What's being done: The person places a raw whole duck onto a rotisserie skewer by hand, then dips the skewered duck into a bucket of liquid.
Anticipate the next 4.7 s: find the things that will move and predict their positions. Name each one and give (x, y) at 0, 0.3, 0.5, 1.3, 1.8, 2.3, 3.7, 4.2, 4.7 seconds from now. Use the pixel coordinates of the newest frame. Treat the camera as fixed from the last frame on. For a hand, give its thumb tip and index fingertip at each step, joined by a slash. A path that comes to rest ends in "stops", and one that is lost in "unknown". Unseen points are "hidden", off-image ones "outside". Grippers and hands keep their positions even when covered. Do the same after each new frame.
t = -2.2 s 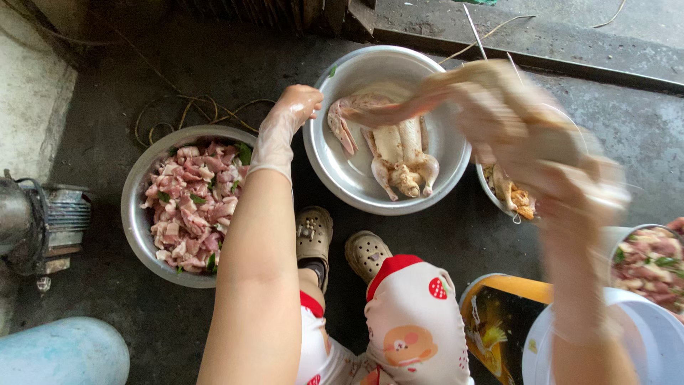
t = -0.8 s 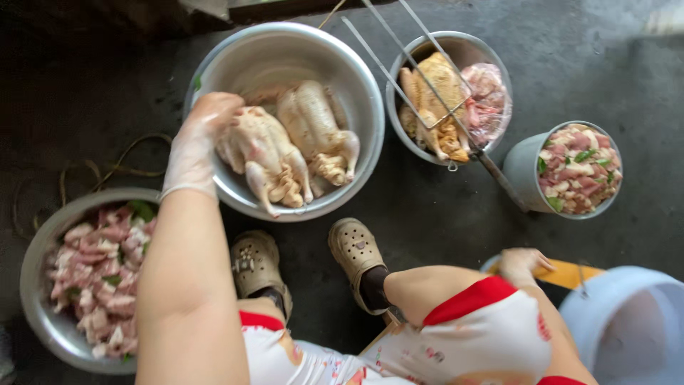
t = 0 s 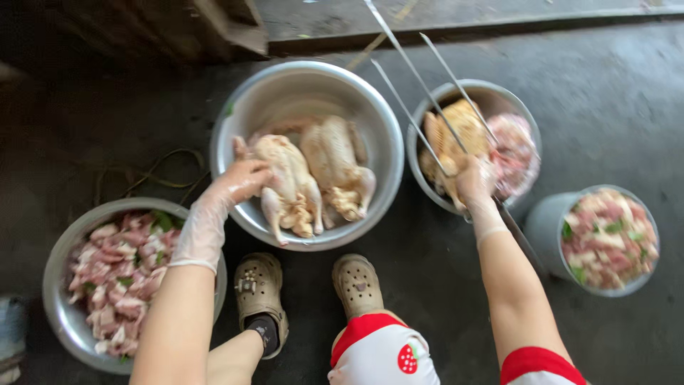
raw whole pale duck: (284, 180) (284, 180) (284, 180) (284, 180) (284, 180) (284, 180) (284, 180) (284, 180) (296, 116)
three-pronged rotisserie skewer with gear: hidden hidden hidden outside outside outside (388, 145) (361, 136) (366, 129)
left hand: (269, 172)/(267, 164) (270, 157)/(270, 159) (244, 126)/(241, 123) outside outside outside (358, 111)/(374, 121) (267, 87)/(283, 97) (315, 124)/(325, 137)
right hand: (462, 166)/(461, 163) (403, 137)/(403, 131) (297, 141)/(294, 132) outside outside outside (406, 159)/(409, 160) (392, 151)/(391, 155) (393, 150)/(391, 157)

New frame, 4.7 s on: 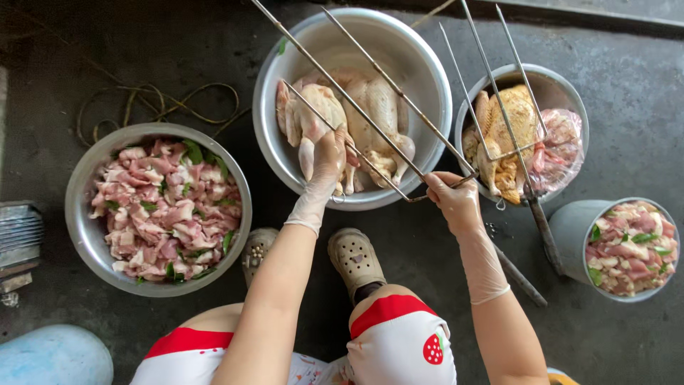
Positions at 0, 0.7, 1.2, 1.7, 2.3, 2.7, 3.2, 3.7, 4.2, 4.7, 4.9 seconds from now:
raw whole pale duck: (317, 123) (321, 125) (341, 122) (329, 142) (327, 137) stops
three-pronged rotisserie skewer with gear: (401, 152) (452, 177) (481, 186) (550, 253) (643, 324) (643, 323) (652, 320) (639, 309) (646, 319) (649, 301) (654, 292)
left hand: (338, 127)/(347, 142) (356, 144)/(340, 147) (343, 145)/(342, 153) (351, 165)/(351, 158) (364, 153)/(363, 143) (363, 147)/(362, 144) (356, 138)/(359, 136) (362, 134)/(364, 134) stops
right hand: (426, 176)/(422, 182) (477, 204)/(473, 207) (502, 211)/(503, 212) (568, 277)/(581, 278) (664, 348)/outside (671, 349)/outside (682, 345)/outside (682, 342)/outside (679, 345)/outside outside outside

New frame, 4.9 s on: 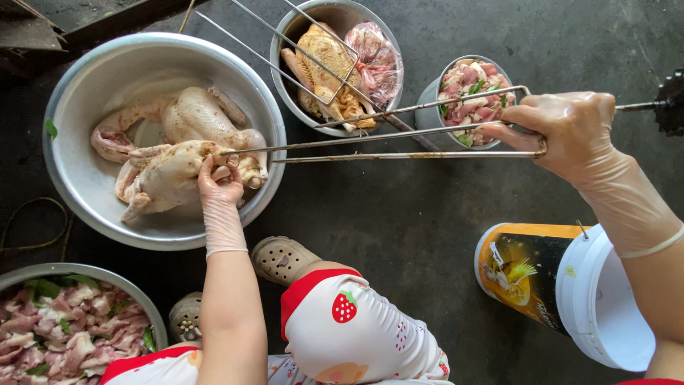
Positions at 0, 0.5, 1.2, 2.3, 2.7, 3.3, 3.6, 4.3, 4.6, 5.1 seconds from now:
raw whole pale duck: (174, 175) (174, 177) (186, 183) (196, 162) (216, 158) (203, 159) (207, 147) (220, 153) (226, 158) (236, 153)
three-pronged rotisserie skewer with gear: (438, 132) (389, 130) (330, 149) (350, 107) (393, 101) (381, 157) (368, 175) (358, 172) (369, 183) (367, 178)
left hand: (208, 155)/(217, 154) (203, 159)/(213, 160) (218, 170)/(225, 173) (139, 185)/(147, 167) (149, 170)/(171, 156) (124, 134)/(145, 132) (129, 114)/(137, 113) (172, 142)/(137, 142) (171, 139)/(144, 134) (186, 138)/(147, 138)
right hand: (490, 130)/(514, 123) (419, 130)/(446, 124) (360, 146)/(380, 139) (376, 111)/(387, 98) (423, 105)/(430, 98) (413, 163)/(416, 163) (395, 181)/(397, 184) (381, 176)/(386, 183) (393, 187)/(396, 192) (389, 176)/(391, 180)

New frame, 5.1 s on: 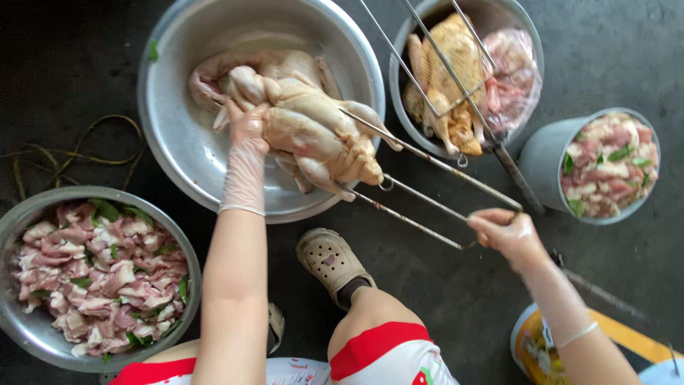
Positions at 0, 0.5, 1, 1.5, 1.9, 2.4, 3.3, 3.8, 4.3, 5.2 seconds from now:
raw whole pale duck: (313, 128) (293, 126) (262, 105) (245, 100) (243, 103) (256, 111) (236, 108) (241, 110) (237, 110) (250, 125)
three-pronged rotisserie skewer with gear: (449, 209) (413, 199) (352, 158) (342, 147) (345, 147) (348, 154) (336, 143) (339, 147) (328, 137) (330, 148)
left hand: (268, 102)/(229, 87) (254, 90)/(212, 66) (215, 69)/(177, 46) (189, 106)/(190, 98) (170, 67)/(164, 64) (216, 60)/(215, 56) (214, 139)/(203, 124) (218, 141)/(204, 126) (222, 147)/(206, 132) (235, 166)/(211, 147)
right hand: (477, 218)/(476, 221) (440, 213)/(462, 208) (368, 170)/(393, 161) (363, 160)/(386, 151) (366, 161)/(392, 155) (371, 166)/(396, 161) (363, 154)/(387, 149) (366, 159)/(394, 155) (349, 145)/(376, 141) (346, 152)/(371, 146)

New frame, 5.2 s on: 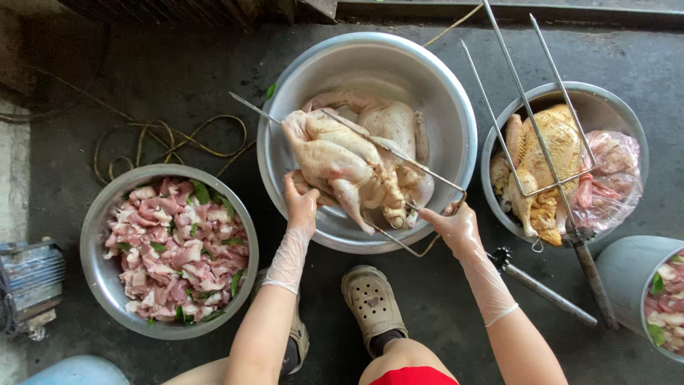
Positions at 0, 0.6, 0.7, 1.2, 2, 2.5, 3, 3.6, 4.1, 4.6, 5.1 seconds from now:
raw whole pale duck: (340, 160) (336, 171) (338, 174) (335, 173) (327, 178) (334, 178) (332, 181) (364, 197) (390, 181) (383, 175) (381, 182)
three-pronged rotisserie skewer with gear: (406, 203) (404, 211) (406, 213) (405, 216) (402, 221) (409, 210) (410, 214) (460, 253) (466, 254) stops
left hand: (316, 192)/(301, 170) (326, 112)/(324, 109) (324, 120)/(322, 116) (327, 119)/(325, 120) (303, 130)/(301, 125) (318, 139)/(310, 118) (306, 130)/(301, 119) (319, 128)/(319, 128) (242, 75)/(254, 57) (264, 93)/(260, 85) (263, 110)/(258, 85)
right hand: (420, 212)/(447, 214) (418, 219)/(442, 224) (418, 221)/(442, 225) (456, 200)/(445, 230) (452, 200)/(445, 227) (452, 189)/(444, 215) (453, 190)/(441, 214) (524, 245)/(504, 269) (534, 253)/(510, 274) (540, 253)/(516, 271) (537, 246)/(517, 269)

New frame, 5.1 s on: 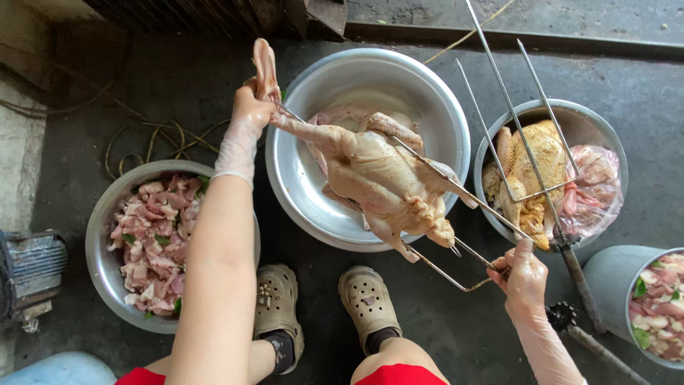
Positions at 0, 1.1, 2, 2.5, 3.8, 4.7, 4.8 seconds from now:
raw whole pale duck: (382, 180) (352, 165) (356, 171) (364, 172) (355, 185) stops
three-pronged rotisserie skewer with gear: (465, 248) (424, 217) (421, 212) (424, 204) (407, 221) (413, 227) (410, 226)
left hand: (273, 104)/(269, 82) (302, 168)/(310, 168) (314, 172)/(323, 168) (301, 140)/(308, 136) (311, 146)/(297, 114) (311, 142)/(301, 120) (309, 139)/(298, 121)
right hand: (528, 241)/(508, 263) (462, 209)/(453, 225) (443, 217)/(464, 200) (444, 214)/(451, 212) (434, 241)/(439, 235) (436, 239)/(442, 237) (433, 235)/(441, 235)

